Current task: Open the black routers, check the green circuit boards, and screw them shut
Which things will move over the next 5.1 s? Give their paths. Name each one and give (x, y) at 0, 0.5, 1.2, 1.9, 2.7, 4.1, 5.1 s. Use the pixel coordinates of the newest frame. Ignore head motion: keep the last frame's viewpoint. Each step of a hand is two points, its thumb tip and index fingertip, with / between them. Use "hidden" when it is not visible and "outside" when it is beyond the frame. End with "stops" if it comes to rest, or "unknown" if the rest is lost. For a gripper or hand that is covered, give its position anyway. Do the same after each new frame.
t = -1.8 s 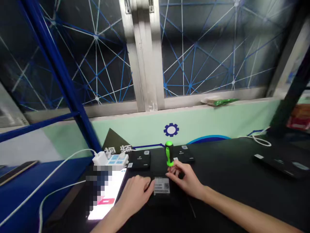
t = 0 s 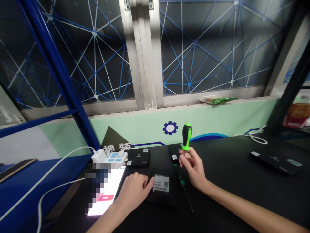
bright green and black screwdriver: (186, 144) (187, 155) (190, 180) hidden hidden (187, 166) (187, 166)
black router with stickers: (162, 188) (162, 188) (162, 187) (161, 185) (160, 183) (158, 183) (158, 190)
left hand: (153, 178)/(142, 192) (152, 178)/(141, 191) (152, 177)/(142, 191) (151, 176)/(141, 190) (146, 168)/(145, 181) (151, 172)/(151, 171) (151, 176)/(139, 184)
right hand: (182, 155)/(180, 153) (181, 148)/(185, 155) (180, 162)/(183, 160) (171, 170)/(169, 162) (168, 200)/(162, 165) (168, 200)/(160, 194) (171, 170)/(168, 172)

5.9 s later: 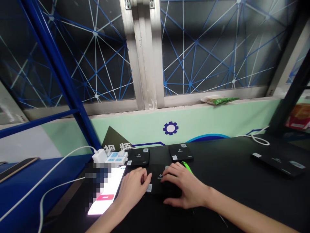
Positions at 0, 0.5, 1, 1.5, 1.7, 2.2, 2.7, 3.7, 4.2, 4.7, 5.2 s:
black router with stickers: (162, 180) (161, 174) (161, 165) (160, 156) stops
black router with stickers: (181, 152) (181, 152) (181, 152) (181, 152) (181, 152) (180, 151) (180, 152) (167, 160) (158, 172) (164, 166) (166, 167)
left hand: (151, 173)/(145, 183) (151, 174)/(149, 161) (155, 178)/(149, 162) (155, 180)/(150, 162) (154, 180)/(151, 162) (157, 182)/(158, 163) unknown
right hand: (165, 204)/(162, 185) (167, 187)/(162, 176) (169, 174)/(165, 172) (165, 179)/(163, 164) (165, 179)/(163, 164) (175, 161)/(171, 151) (174, 162)/(170, 144) (163, 188)/(155, 158) (157, 204)/(149, 170) (174, 196)/(160, 167) (176, 198)/(164, 168)

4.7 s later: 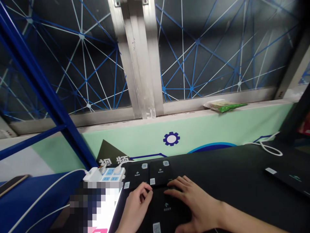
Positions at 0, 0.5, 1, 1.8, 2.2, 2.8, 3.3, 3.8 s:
black router with stickers: (168, 209) (168, 209) (168, 211) (167, 201) (166, 201) (163, 214) (162, 219) (162, 221)
left hand: (153, 190)/(153, 195) (154, 194)/(155, 193) (154, 198)/(155, 191) (154, 194)/(156, 189) (150, 198)/(151, 187) (155, 205)/(160, 199) (155, 203)/(158, 199) (155, 205)/(159, 205)
right hand: outside/(162, 194) outside/(166, 194) outside/(167, 196) (178, 208)/(170, 180) (178, 202)/(172, 182) outside/(171, 226) outside/(173, 227) (201, 200)/(211, 205)

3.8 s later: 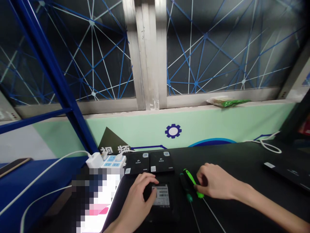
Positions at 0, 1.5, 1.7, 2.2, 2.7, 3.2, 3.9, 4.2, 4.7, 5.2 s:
bright green and black screwdriver: (197, 189) (181, 154) (175, 159) (176, 161) (175, 162) (175, 162) (175, 162) (175, 161) (177, 162) (175, 159)
black router with stickers: (161, 201) (168, 199) stops
left hand: (154, 188)/(159, 187) (159, 192)/(168, 183) (159, 192)/(168, 183) (159, 193)/(166, 178) (160, 195)/(165, 178) stops
right hand: (199, 186)/(208, 190) (177, 160)/(173, 156) (172, 168)/(169, 168) (173, 173)/(170, 175) (172, 176)/(168, 175) (171, 175)/(171, 179) (173, 174)/(171, 178) (172, 174)/(172, 177) (174, 175)/(171, 177) (171, 174)/(172, 176)

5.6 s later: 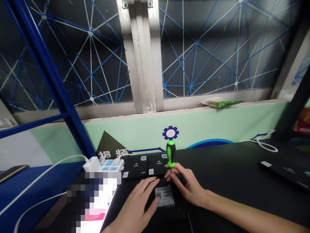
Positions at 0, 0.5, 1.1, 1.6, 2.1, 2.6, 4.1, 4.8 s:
right hand: (171, 176)/(166, 172) (170, 175)/(169, 176) (170, 176)/(166, 172) (170, 175)/(168, 179) (167, 177)/(173, 179) (171, 175)/(169, 181) (170, 176)/(167, 180) (170, 175)/(165, 175)

